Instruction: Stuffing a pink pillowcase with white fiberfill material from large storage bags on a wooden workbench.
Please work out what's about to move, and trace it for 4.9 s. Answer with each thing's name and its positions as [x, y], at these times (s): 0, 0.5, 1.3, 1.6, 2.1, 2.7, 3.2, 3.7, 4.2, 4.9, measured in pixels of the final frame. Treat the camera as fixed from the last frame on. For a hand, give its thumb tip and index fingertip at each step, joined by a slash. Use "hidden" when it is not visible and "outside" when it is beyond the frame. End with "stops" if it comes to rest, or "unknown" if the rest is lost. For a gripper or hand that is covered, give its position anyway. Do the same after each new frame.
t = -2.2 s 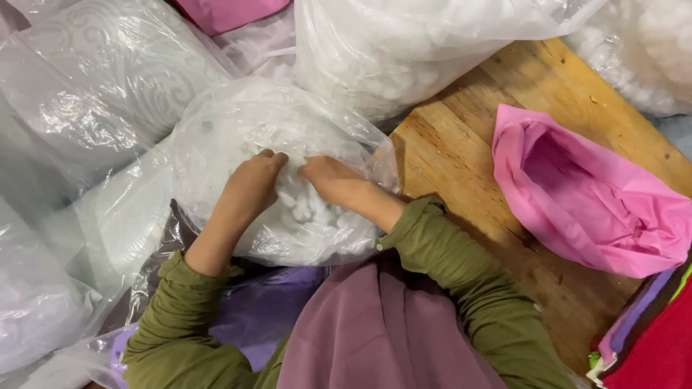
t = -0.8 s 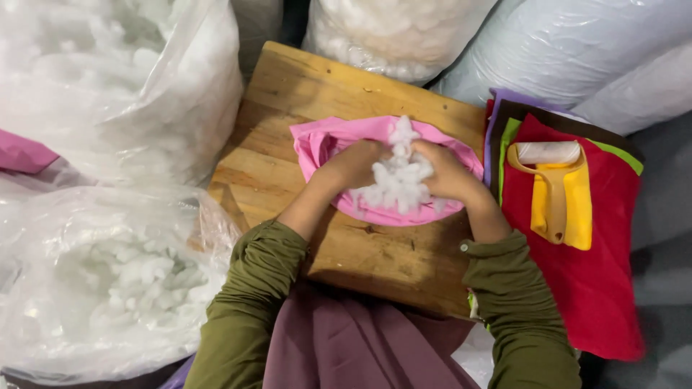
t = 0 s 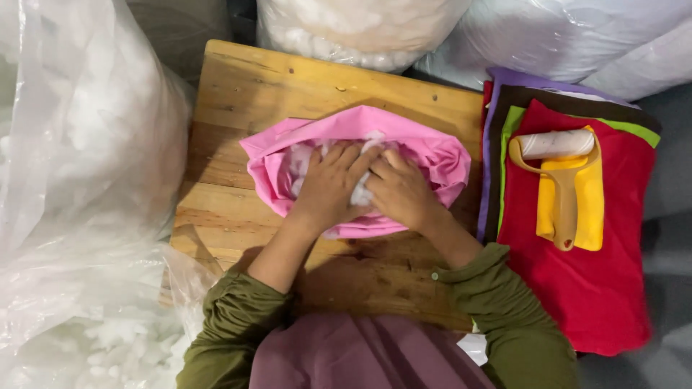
pink pillowcase: [359, 171] [359, 171] [359, 171] [359, 171] [359, 171] [359, 171] [375, 170] [379, 189] [387, 190] [373, 196]
handful of white fiberfill: [359, 175] [370, 170] [376, 180] [370, 168] [373, 176] [380, 166] [392, 197] [392, 197] [392, 197] [365, 195]
left hand: [366, 213]/[377, 153] [314, 192]/[328, 169] [328, 201]/[342, 166] [348, 196]/[362, 165] [323, 223]/[339, 181] [359, 217]/[364, 192] [303, 157]/[295, 144] [252, 144]/[222, 113] [320, 192]/[305, 140] [267, 155]/[266, 145]
right hand: [370, 193]/[357, 178] [437, 175]/[432, 170] [421, 179]/[419, 170] [390, 192]/[386, 170] [409, 220]/[391, 189] [406, 189]/[398, 191] [472, 159]/[476, 171] [552, 162]/[581, 173] [510, 158]/[519, 158] [405, 231]/[408, 213]

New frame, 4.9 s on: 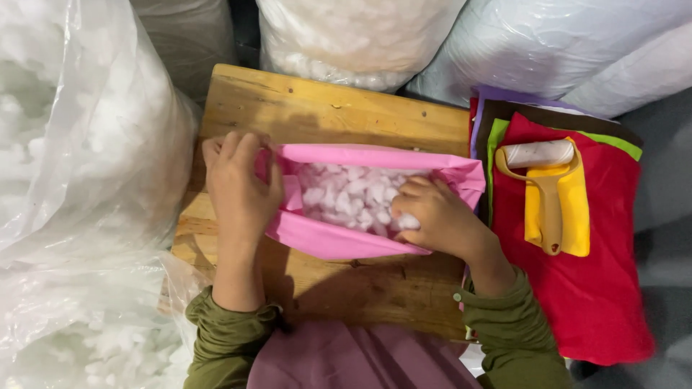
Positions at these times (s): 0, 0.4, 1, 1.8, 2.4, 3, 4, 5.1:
handful of white fiberfill: [359, 198] [362, 198] [365, 197] [379, 202] [358, 210] stops
handful of white fiberfill: hidden hidden hidden hidden hidden hidden [181, 340] [85, 366]
left hand: [269, 163]/[268, 153] [334, 210]/[335, 188] [341, 215]/[350, 166] [339, 228]/[348, 184] [325, 234]/[329, 207] outside/[66, 376] [43, 358]/[32, 331] outside/[18, 353]
right hand: [401, 238]/[403, 221] [393, 224]/[380, 194] [388, 206]/[384, 186] [477, 192]/[484, 191] [396, 210]/[393, 194] outside/[150, 386] [178, 336]/[153, 332] [98, 345]/[97, 344]

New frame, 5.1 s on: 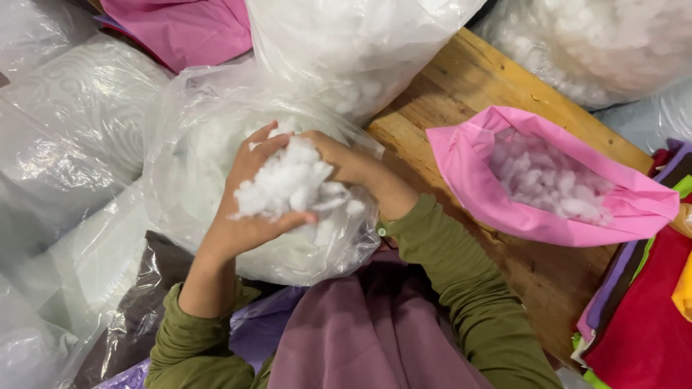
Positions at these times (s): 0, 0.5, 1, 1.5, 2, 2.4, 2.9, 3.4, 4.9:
handful of white fiberfill: [290, 182] [290, 188] [337, 162] [560, 159] [653, 204] [578, 165] [539, 170] [528, 160] [527, 159]
left hand: [315, 223]/[287, 136] [262, 190]/[253, 176] [223, 197]/[225, 182] [274, 204]/[256, 156] [637, 288]/outside [553, 185]/[559, 159] [500, 159]/[490, 146] [518, 135]/[506, 122] [526, 138]/[521, 117]
right hand: [282, 179]/[280, 178] [303, 205]/[290, 180] [374, 181]/[345, 154] [637, 202]/[643, 200] outside [574, 197]/[573, 171] [603, 206]/[590, 197] [570, 212]/[560, 196] [594, 190]/[598, 155]

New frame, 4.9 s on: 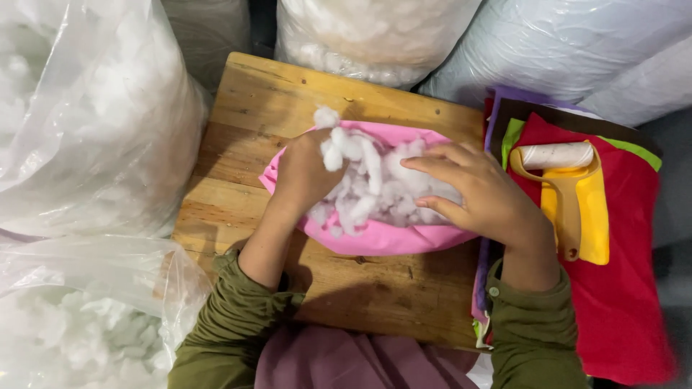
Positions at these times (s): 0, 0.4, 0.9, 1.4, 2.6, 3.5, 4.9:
pink pillowcase: [376, 191] [376, 191] [376, 191] [376, 191] [376, 191] [376, 191] [384, 177]
handful of white fiberfill: [362, 178] [358, 176] [379, 186] [392, 190] [381, 184] [375, 177] [421, 166]
left hand: [348, 161]/[340, 138] [336, 160]/[355, 129] [355, 174]/[390, 125] [396, 228]/[413, 163] [343, 193]/[368, 166] [326, 222]/[346, 159] [306, 164]/[281, 155]
right hand: [415, 203]/[405, 164] [391, 198]/[388, 198] [393, 188]/[395, 195] [391, 203]/[390, 196] [408, 196]/[400, 181] [403, 204]/[388, 179] [477, 176]/[496, 187]

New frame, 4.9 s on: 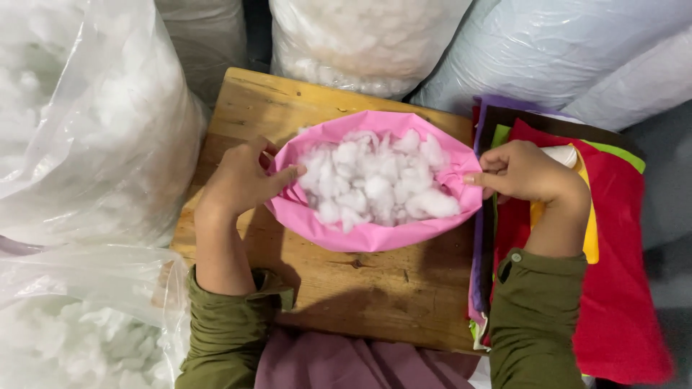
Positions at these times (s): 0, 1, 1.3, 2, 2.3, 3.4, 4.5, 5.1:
pink pillowcase: [375, 182] [401, 178] [383, 182] [373, 176] [373, 176] [369, 184] [380, 170] [379, 186]
handful of white fiberfill: [373, 178] [373, 178] [373, 178] [380, 157] [383, 168] [375, 190] stops
left hand: [301, 172]/[277, 165] [228, 125]/[202, 84] [232, 116]/[200, 86] [379, 200]/[371, 200] [353, 208]/[363, 160] [262, 178]/[277, 172] [207, 121]/[215, 81] [377, 185]/[376, 161]
right hand: [466, 181]/[485, 191] [567, 139]/[568, 163] [523, 155]/[540, 188] [384, 202]/[381, 200] [399, 191]/[395, 174] [469, 196]/[468, 181] [558, 165]/[555, 165] [527, 181]/[520, 170]

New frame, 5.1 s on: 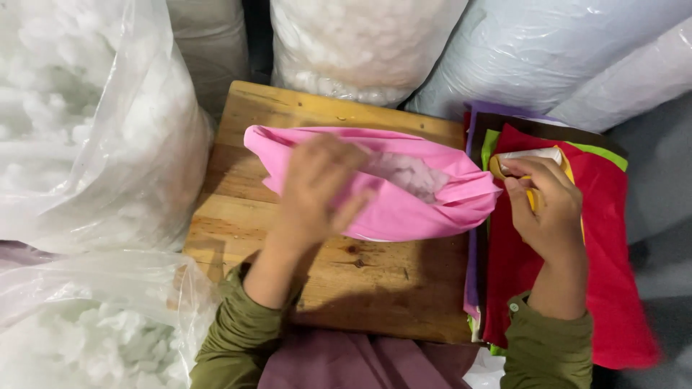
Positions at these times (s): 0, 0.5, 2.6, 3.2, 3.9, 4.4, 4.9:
pink pillowcase: [378, 184] [382, 185] [327, 202] stops
handful of white fiberfill: hidden hidden hidden [130, 126] [62, 46] [293, 3] [409, 156]
left hand: [377, 183]/[376, 162] [443, 254]/[439, 253] [149, 165]/[62, 87] [98, 169]/[91, 104] [54, 75]/outside [169, 6]/outside [392, 164]/[429, 130]
right hand: [513, 177]/[508, 166] [500, 175]/[502, 178] [31, 35]/[2, 1] [178, 137]/[151, 116] [68, 51]/[91, 55] [241, 63]/[282, 74] [397, 186]/[395, 181]

